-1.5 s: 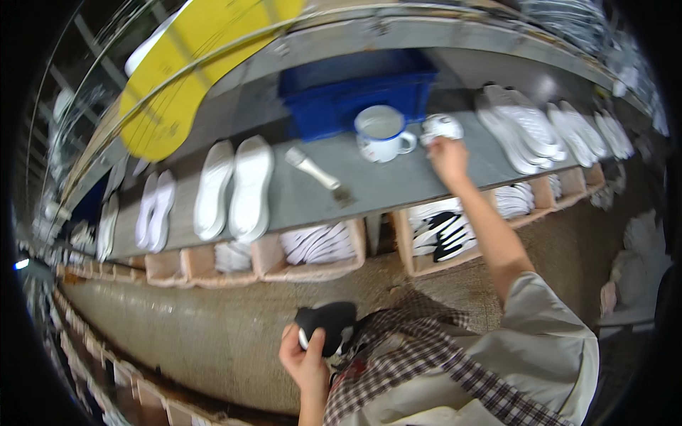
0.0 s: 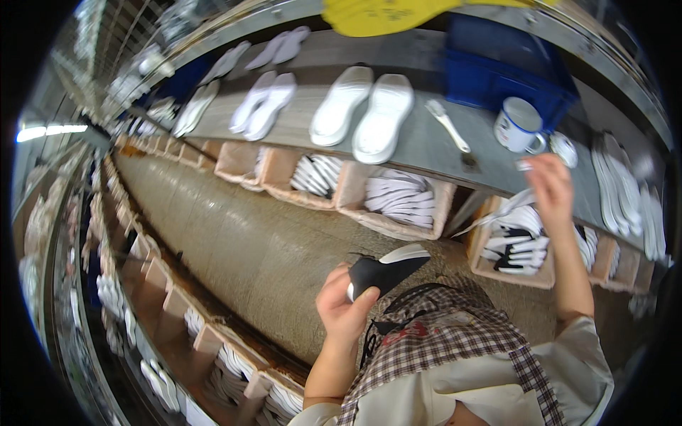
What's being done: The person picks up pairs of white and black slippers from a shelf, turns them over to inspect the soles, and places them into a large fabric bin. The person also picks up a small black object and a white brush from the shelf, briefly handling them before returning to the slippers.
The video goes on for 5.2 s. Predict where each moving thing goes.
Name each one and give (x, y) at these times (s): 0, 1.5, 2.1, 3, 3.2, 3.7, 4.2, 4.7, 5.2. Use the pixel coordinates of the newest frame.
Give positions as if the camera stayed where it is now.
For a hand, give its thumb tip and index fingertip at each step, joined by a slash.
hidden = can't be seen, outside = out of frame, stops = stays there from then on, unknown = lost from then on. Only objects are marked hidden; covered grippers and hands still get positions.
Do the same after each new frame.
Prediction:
black and white shoe sole: (386, 271) (389, 293) (402, 286) (398, 286) (387, 301) (372, 317) (374, 327) stops
crumpled white cloth: (526, 165) (547, 166) stops
small dark sandpaper piece: (469, 162) (473, 169) (534, 111) (496, 142) (425, 274) (394, 306) (401, 319) stops
left hand: (379, 289)/(368, 269) (388, 306)/(378, 295) (400, 298)/(390, 288) (396, 303)/(388, 290) (391, 317)/(383, 302) (381, 336)/(376, 321) (384, 344)/(378, 334) stops
right hand: (531, 180)/(526, 169) (482, 174)/(484, 168) (531, 117)/(532, 106) (500, 139)/(500, 136) (414, 282)/(418, 269) (375, 323)/(393, 309) (382, 332)/(401, 321) stops

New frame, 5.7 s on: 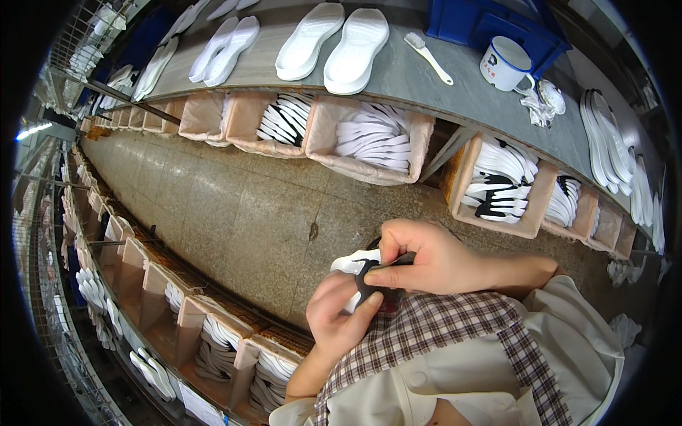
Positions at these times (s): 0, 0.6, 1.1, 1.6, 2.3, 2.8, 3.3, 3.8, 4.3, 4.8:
black and white shoe sole: (361, 273) (363, 272) (341, 240) (350, 222) (391, 208) (389, 214) (390, 226) (357, 225) (303, 258) (218, 301)
crumpled white cloth: (536, 109) (536, 109) (536, 109) (536, 109) (538, 133) (422, 208) (427, 222) (554, 104) (545, 111) hidden
small dark sandpaper piece: (392, 263) (393, 253) (474, 108) (473, 80) (473, 80) (473, 80) (473, 80) (473, 80) (473, 80) hidden
left hand: (377, 295)/(368, 282) (377, 292)/(368, 278) (334, 275)/(318, 251) (338, 246)/(324, 224) (388, 221)/(376, 207) (402, 228)/(394, 209) (404, 240)/(397, 227) (349, 249)/(332, 223) (310, 286)/(284, 269) (217, 322)/(196, 308)
right hand: (370, 281)/(390, 264) (374, 272)/(392, 261) (479, 105)/(476, 96) (484, 107)/(489, 99) (537, 119)/(536, 119) (412, 216)/(420, 200) (407, 221)/(421, 207) (556, 96)/(557, 88) (487, 122)/(485, 128) (214, 252)/(214, 244)

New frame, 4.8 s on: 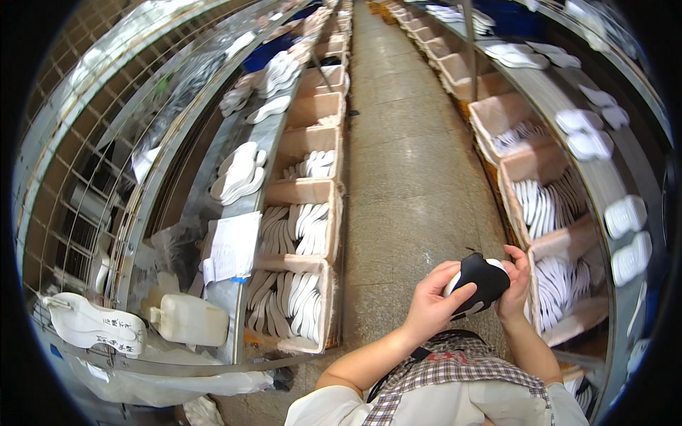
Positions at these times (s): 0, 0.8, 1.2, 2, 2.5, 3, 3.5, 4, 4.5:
black and white shoe sole: (480, 283) (339, 133) (269, 121) (263, 120) stops
pair of white and grey soles: hidden (234, 104) (234, 104) (234, 104) (234, 104) (234, 104) (231, 112) (236, 82) (329, 37)
left hand: (473, 298)/(473, 268) (345, 161)/(341, 161) (275, 136)/(270, 139) (258, 102)/(248, 104) (266, 89)/(255, 87) (239, 113)/(229, 117) (232, 120)/(231, 125) (231, 87)/(234, 89) (328, 46)/(323, 51)
right hand: (531, 265)/(507, 245) (423, 153)/(424, 157) (414, 138)/(413, 140) (352, 61)/(340, 67) (333, 53)/(328, 57) (329, 66)/(328, 68) (333, 71)/(332, 74) (341, 69)/(340, 72) (338, 39)/(329, 43)

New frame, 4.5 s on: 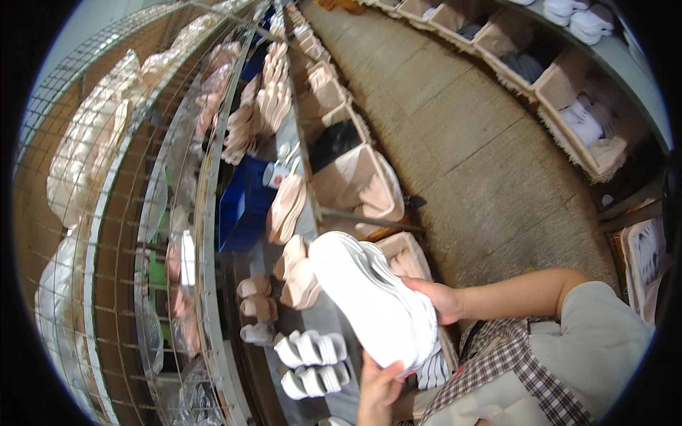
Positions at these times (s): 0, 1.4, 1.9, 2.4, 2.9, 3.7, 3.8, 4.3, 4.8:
pair of white and grey soles: (373, 301) (455, 279) (471, 289) (468, 288) (434, 286) (430, 292) (428, 293) (422, 310) (429, 297)
left hand: (397, 365)/(379, 336) (440, 280)/(455, 264) (459, 276)/(473, 267) (455, 280)/(471, 268) (429, 289)/(441, 269) (437, 303)/(424, 284) (432, 302)/(422, 282) (416, 303)/(415, 287) (436, 303)/(420, 285)
right hand: (400, 281)/(376, 287) (471, 245)/(447, 263) (479, 249)/(469, 276) (477, 248)/(465, 273) (468, 277)/(449, 267) (477, 328)/(455, 282) (477, 331)/(455, 282) (469, 298)/(441, 285) (478, 319)/(454, 285)

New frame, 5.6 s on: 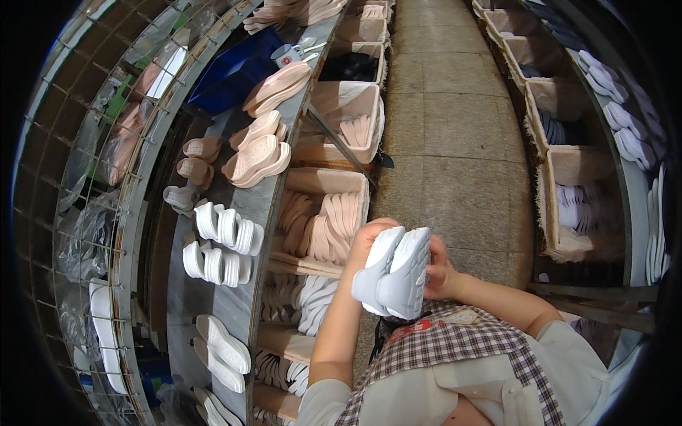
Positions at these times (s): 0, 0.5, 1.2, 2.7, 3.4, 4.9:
pair of white and grey soles: (392, 272) (389, 272) (381, 277) (379, 263) (389, 213) (351, 260)
left hand: (400, 241)/(403, 238) (392, 245)/(397, 235) (385, 256)/(390, 237) (383, 233)/(388, 226) (344, 225)/(358, 226) (322, 262)/(325, 267)
right hand: (406, 286)/(423, 267) (395, 291)/(390, 272) (389, 291)/(381, 269) (389, 297)/(389, 264) (484, 189)/(445, 177) (338, 269)/(350, 229)

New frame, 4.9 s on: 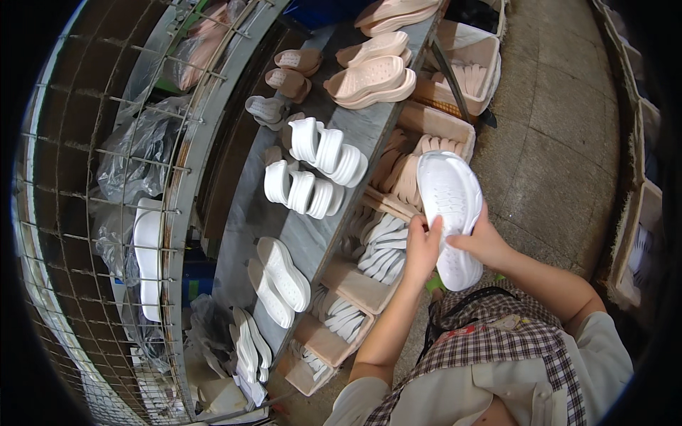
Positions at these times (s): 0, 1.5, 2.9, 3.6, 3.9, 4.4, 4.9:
pair of white and grey soles: (450, 218) (485, 230) (381, 255) (390, 235) (390, 235) (390, 235) hidden
stack of white soles: (295, 189) (300, 248) hidden hidden (314, 148) stops
left hand: (428, 215)/(427, 221) (301, 247)/(303, 228) (336, 244)/(324, 226) (347, 253)/(334, 247) (428, 293)/(430, 269) (254, 153)/(233, 154) (286, 131)/(274, 122)
right hand: (449, 232)/(469, 188) (491, 236)/(494, 217) (355, 256)/(354, 257) (382, 276)/(387, 279) (463, 294)/(461, 280) (517, 261)/(519, 244) (488, 272)/(491, 263)

